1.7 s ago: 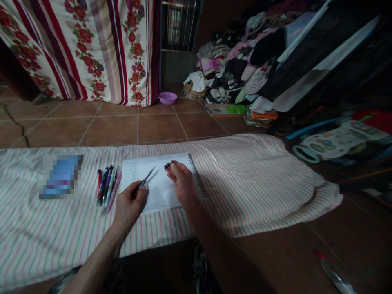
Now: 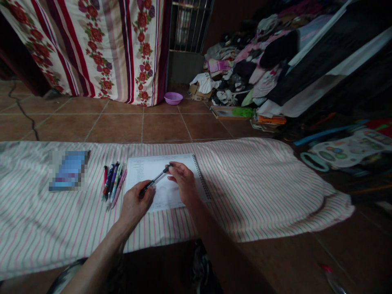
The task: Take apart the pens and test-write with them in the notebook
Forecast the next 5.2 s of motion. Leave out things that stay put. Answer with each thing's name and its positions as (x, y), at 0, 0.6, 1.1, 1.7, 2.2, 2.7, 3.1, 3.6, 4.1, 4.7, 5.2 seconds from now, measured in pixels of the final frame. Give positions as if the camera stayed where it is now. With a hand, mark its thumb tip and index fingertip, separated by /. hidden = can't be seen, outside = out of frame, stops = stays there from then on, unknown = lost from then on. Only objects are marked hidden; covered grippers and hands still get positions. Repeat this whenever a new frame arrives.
black pen grip sleeve: (167, 168) (167, 168) (166, 169) (163, 172) (161, 174) (159, 175) (159, 176) (160, 176) (160, 175) (162, 175) (163, 176)
left hand: (152, 187)/(152, 183) (153, 187)/(152, 183) (152, 187)/(152, 183) (153, 187)/(153, 182) (153, 187)/(154, 182) (153, 186)/(155, 182) (154, 186)/(156, 181) (154, 186)/(157, 183) (158, 187)/(160, 183) (156, 187)/(159, 183) (161, 186)/(163, 183)
right hand: (170, 166)/(170, 164) (170, 167)/(170, 164) (169, 168)/(170, 164) (166, 169)/(167, 166) (163, 172)/(164, 168) (161, 174)/(161, 170) (160, 175)/(159, 172) (161, 175)/(159, 177) (161, 176)/(158, 173) (160, 175)/(162, 178) (163, 175)/(160, 169)

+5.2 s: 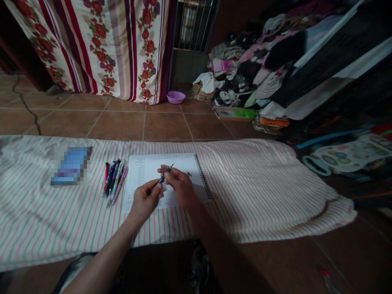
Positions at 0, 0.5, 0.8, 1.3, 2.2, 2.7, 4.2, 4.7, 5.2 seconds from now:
black pen grip sleeve: (165, 174) (167, 173) (169, 174) (163, 173) (168, 173) (167, 173) (167, 173) (166, 174) (173, 172)
right hand: (165, 173)/(161, 167) (161, 175)/(164, 176) (163, 174)/(167, 178) (165, 174)/(160, 170) (164, 175)/(165, 177) (164, 176)/(166, 181) (165, 174)/(163, 175) (165, 174)/(162, 175) (174, 174)/(168, 170)

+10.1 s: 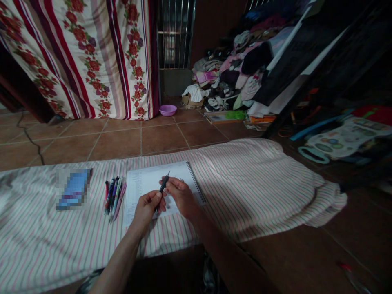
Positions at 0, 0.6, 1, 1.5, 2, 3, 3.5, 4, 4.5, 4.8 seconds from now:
small metal pen tip cone: (182, 180) (182, 180) (182, 180) (182, 180) (182, 180) (182, 180) (179, 177) (178, 174) (176, 177) (174, 177)
left hand: (164, 192)/(166, 198) (166, 193)/(167, 197) (165, 193)/(166, 197) (165, 193)/(167, 197) (161, 192)/(161, 193) (159, 191)/(157, 190) stops
right hand: (166, 183)/(163, 181) (164, 185)/(168, 187) (166, 184)/(165, 182) (167, 183)/(164, 182) (185, 173)/(184, 169) (183, 182)/(182, 179) (179, 178)/(178, 176) stops

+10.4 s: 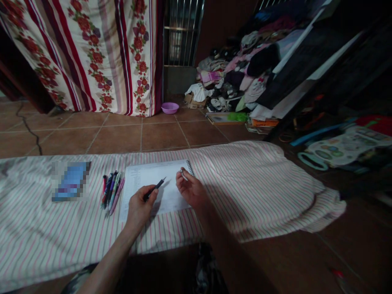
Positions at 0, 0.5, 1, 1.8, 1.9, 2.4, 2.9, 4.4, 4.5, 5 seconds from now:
black pen: (155, 189) (157, 189) (124, 209) (95, 242) (91, 242) (91, 238) (92, 244) outside outside outside
black pen grip sleeve: (160, 184) (162, 184) (134, 197) (111, 223) (108, 222) (108, 220) (110, 226) (96, 284) (98, 281) outside
small metal pen tip cone: (182, 172) (185, 170) (171, 172) (159, 178) (155, 180) (153, 185) (139, 219) (142, 251) (144, 251) (144, 258)
left hand: (157, 191)/(156, 188) (159, 192)/(159, 190) (131, 212)/(133, 202) (98, 253)/(107, 228) (95, 253)/(105, 228) (97, 252)/(106, 227) (93, 259)/(107, 230) unknown
right hand: (182, 172)/(184, 169) (184, 170)/(188, 167) (171, 173)/(177, 170) (158, 180)/(163, 174) (156, 183)/(161, 176) (154, 191)/(157, 182) (141, 232)/(145, 210) (145, 266)/(144, 237) (145, 263)/(142, 239) (144, 275)/(143, 242)

